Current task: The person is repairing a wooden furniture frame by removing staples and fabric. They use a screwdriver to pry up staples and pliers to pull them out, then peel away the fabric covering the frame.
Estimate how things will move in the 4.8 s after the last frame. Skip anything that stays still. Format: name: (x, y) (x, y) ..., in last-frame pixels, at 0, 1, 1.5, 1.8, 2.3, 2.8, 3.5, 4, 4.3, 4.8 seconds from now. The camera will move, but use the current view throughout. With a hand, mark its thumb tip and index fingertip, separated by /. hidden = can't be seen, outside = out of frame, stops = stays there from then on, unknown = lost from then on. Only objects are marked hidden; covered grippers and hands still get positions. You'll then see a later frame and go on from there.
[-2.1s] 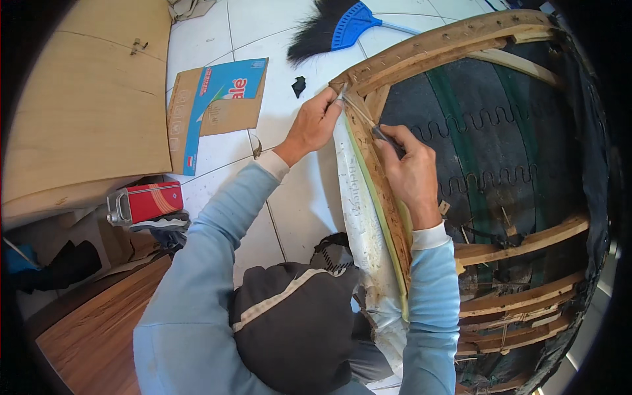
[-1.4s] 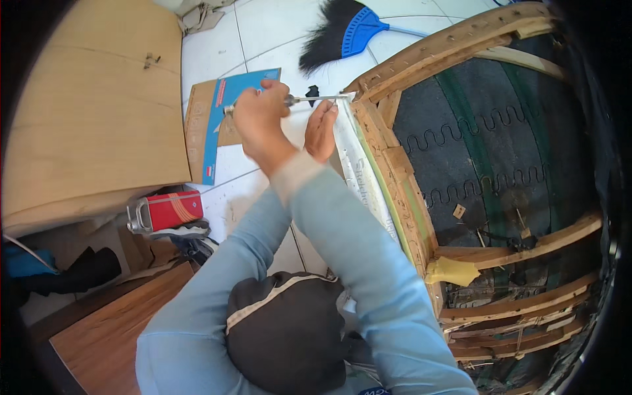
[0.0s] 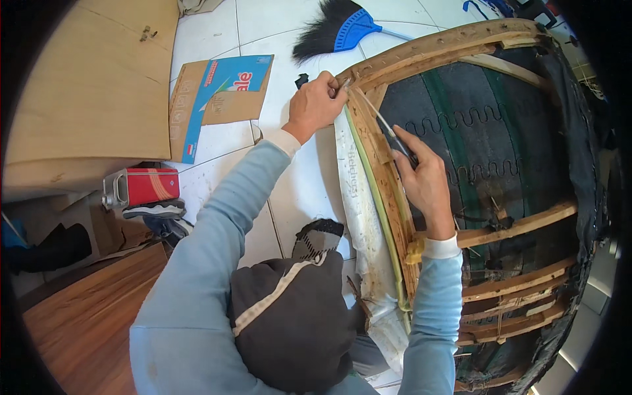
flathead screwdriver with dark handle: (391, 133) (381, 126) (377, 118) (374, 113) (293, 62) (413, 140) (380, 124) (383, 134) (384, 128) (387, 122)
white woven fabric covering: (361, 212) (362, 193) (362, 192) (357, 195) (339, 118) (355, 198) (354, 190) (353, 188) (355, 186) (355, 181)
left hand: (342, 91)/(332, 89) (337, 86)/(331, 99) (344, 93)/(339, 103) (342, 92)/(338, 102) (322, 96)/(323, 100) (344, 87)/(330, 91) (334, 88)/(326, 99) (333, 91)/(324, 100) (336, 91)/(328, 91) (347, 90)/(342, 80)
right hand: (400, 153)/(398, 131) (390, 142)/(388, 123) (384, 133)/(381, 115) (382, 129)/(379, 113) (262, 51)/(270, 48) (404, 163)/(409, 141) (391, 139)/(385, 119) (393, 146)/(388, 130) (394, 142)/(390, 125) (397, 140)/(393, 119)

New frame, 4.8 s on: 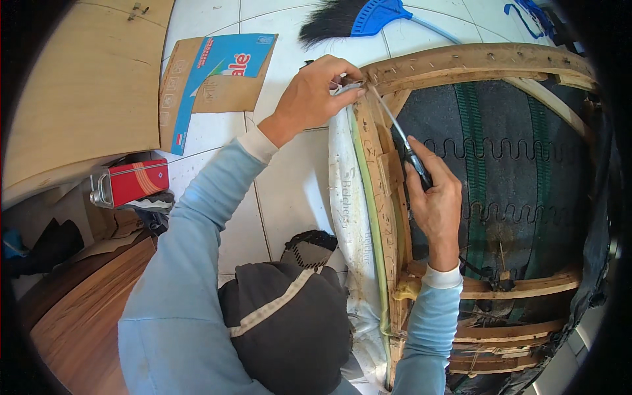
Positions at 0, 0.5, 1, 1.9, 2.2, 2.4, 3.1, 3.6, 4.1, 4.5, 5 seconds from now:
flathead screwdriver with dark handle: (405, 143) (398, 140) (397, 132) (417, 37) (405, 35) (390, 29) (375, 22) (358, 24) (349, 45) (357, 53) (351, 68)
white woven fabric covering: (353, 222) (352, 221) (354, 222) (349, 206) (349, 207) (350, 205) (356, 200) stops
left hand: (362, 93)/(358, 79) (349, 89)/(343, 74) (353, 98)/(344, 100) (344, 106)/(332, 115) (344, 113)/(333, 122) (346, 118)/(335, 123) (325, 108)/(319, 106) (301, 68)/(289, 57) stops
right hand: (413, 167)/(414, 142) (410, 165)/(409, 141) (410, 158)/(403, 131) (444, 28)/(428, 20) (425, 20)/(409, 18) (406, 19)/(393, 21) (387, 13)/(379, 18) (376, 9)/(368, 17) (357, 32)/(351, 36) (352, 52)/(356, 46) (308, 20)/(314, 16)

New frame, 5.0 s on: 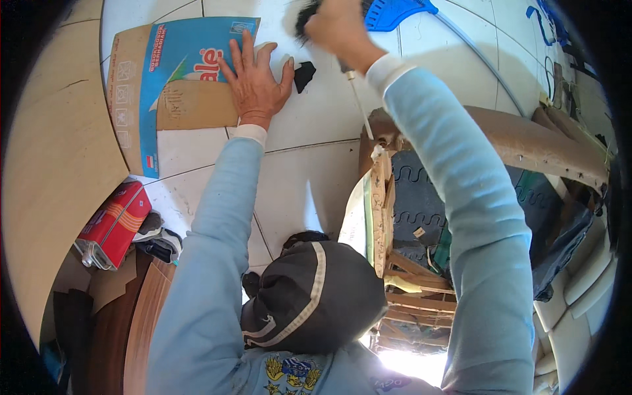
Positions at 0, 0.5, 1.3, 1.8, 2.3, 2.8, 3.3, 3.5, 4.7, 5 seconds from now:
flathead screwdriver with dark handle: (350, 75) (352, 126) (353, 214) (334, 202) (416, 254) (352, 230) (328, 189) (329, 193) (322, 177) (336, 156)
white woven fabric covering: (355, 219) (355, 219) (364, 279) (355, 260) (348, 252) (359, 274) (350, 258) (351, 258) (347, 257) (357, 262)
left hand: (285, 63)/(267, 45) (276, 59)/(260, 43) (375, 122)/(345, 91) (358, 132)/(338, 118) (350, 140)/(329, 137) (343, 134)/(329, 126) (339, 127)/(327, 121) (340, 129)/(327, 122) (344, 133)/(329, 126) (347, 134)/(331, 128)
right hand: (296, 3)/outside (413, 123)/(414, 121) (354, 233)/(365, 218) (329, 224)/(338, 210) (392, 265)/(405, 257) (343, 247)/(361, 231) (329, 210)/(333, 186) (329, 215)/(333, 191) (317, 195)/(325, 178) (327, 175)/(339, 166)

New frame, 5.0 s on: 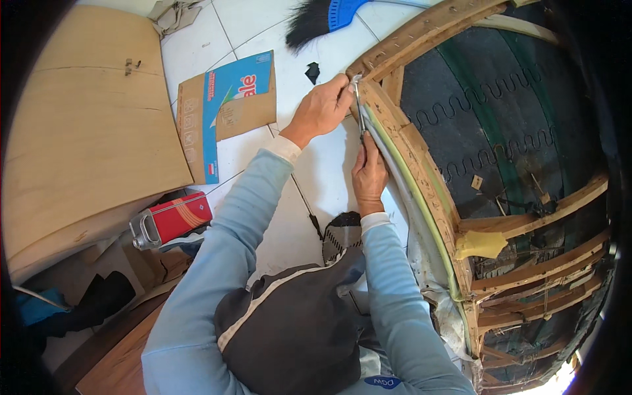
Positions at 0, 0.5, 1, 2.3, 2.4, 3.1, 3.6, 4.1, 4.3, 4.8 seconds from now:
flathead screwdriver with dark handle: (361, 123) (354, 134) (351, 125) (353, 134) (348, 133) (347, 111) (344, 121) (335, 122) (333, 125) (322, 114)
white woven fabric covering: (415, 222) (406, 215) (411, 216) (408, 214) (407, 213) (421, 225) (404, 208) (391, 188) (388, 185) (385, 185)
left hand: (352, 87)/(342, 93) (349, 88)/(338, 95) (350, 92)/(341, 97) (352, 91)/(345, 96) (350, 91)/(344, 96) (351, 86)/(350, 86) (345, 87)/(339, 90) (346, 95)/(334, 96) (343, 97)/(333, 97) (340, 90)/(333, 91)
right hand: (362, 146)/(367, 131) (354, 151)/(360, 138) (347, 136)/(357, 128) (359, 138)/(342, 156) (352, 138)/(334, 155) (345, 70)/(333, 93) (337, 127)/(329, 141) (334, 125)/(318, 138) (331, 130)/(314, 142) (320, 115)/(305, 124)

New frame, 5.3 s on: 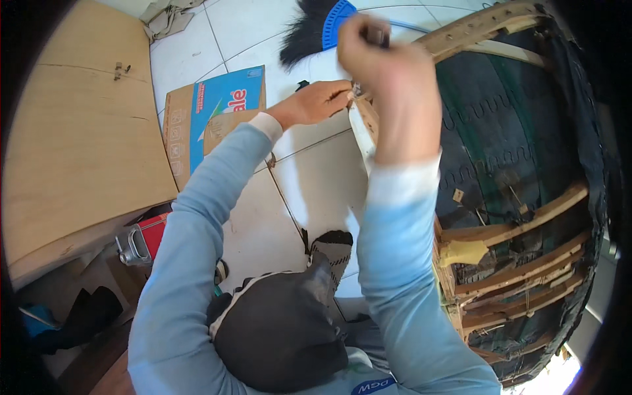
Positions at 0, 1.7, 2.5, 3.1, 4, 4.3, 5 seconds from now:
flathead screwdriver with dark handle: (372, 41) (412, 84) (410, 82) (408, 80) (348, 161) (366, 232) (377, 184)
white woven fabric covering: (363, 138) (383, 211) (410, 271) (383, 206) (397, 229) (388, 220) (416, 263)
left hand: (351, 105)/(352, 103) (348, 110)/(342, 94) (338, 117)/(333, 97) (343, 111)/(338, 96) (338, 99)/(331, 81) (353, 108)/(347, 89) (344, 83)/(342, 82)
right hand: (350, 54)/(347, 69) (421, 83)/(426, 76) (340, 102)/(338, 92) (413, 82)/(430, 68) (342, 203)/(344, 197) (365, 265)/(363, 258) (379, 225)/(389, 197)

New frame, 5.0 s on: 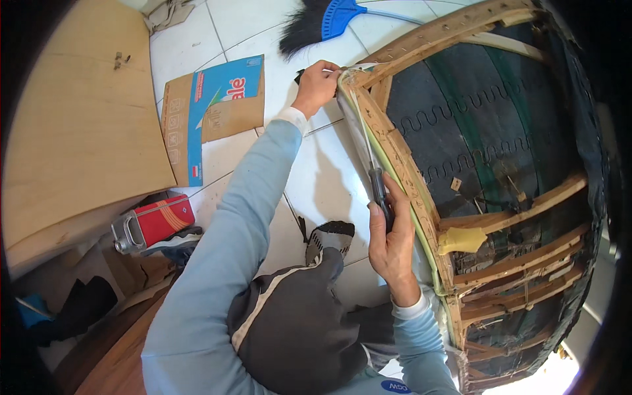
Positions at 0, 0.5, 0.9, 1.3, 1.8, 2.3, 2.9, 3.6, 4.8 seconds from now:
flathead screwdriver with dark handle: (373, 164) (394, 285) (425, 293) (422, 297) (414, 293) (420, 273) (424, 263) (428, 270) (421, 280)
white woven fabric covering: (415, 247) (389, 223) (413, 274) (427, 297) stops
yellow foam scrap: (462, 240) (462, 240) (462, 240) (462, 231) (426, 143) (341, 184) hidden hidden hidden
left hand: (339, 71)/(337, 70) (347, 124)/(329, 106) (403, 246)/(432, 230) (449, 222)/(447, 204) (453, 213)/(455, 186) (430, 190)/(436, 170) (423, 227)/(434, 215) (425, 215)/(434, 203) (432, 225)/(428, 214)
right hand: (377, 205)/(386, 177) (387, 309)/(403, 294) (412, 311)/(414, 300) (410, 313)/(411, 303) (404, 306)/(405, 298) (412, 290)/(421, 281) (418, 279)/(426, 272) (436, 274)/(418, 280) (412, 293)/(420, 290)

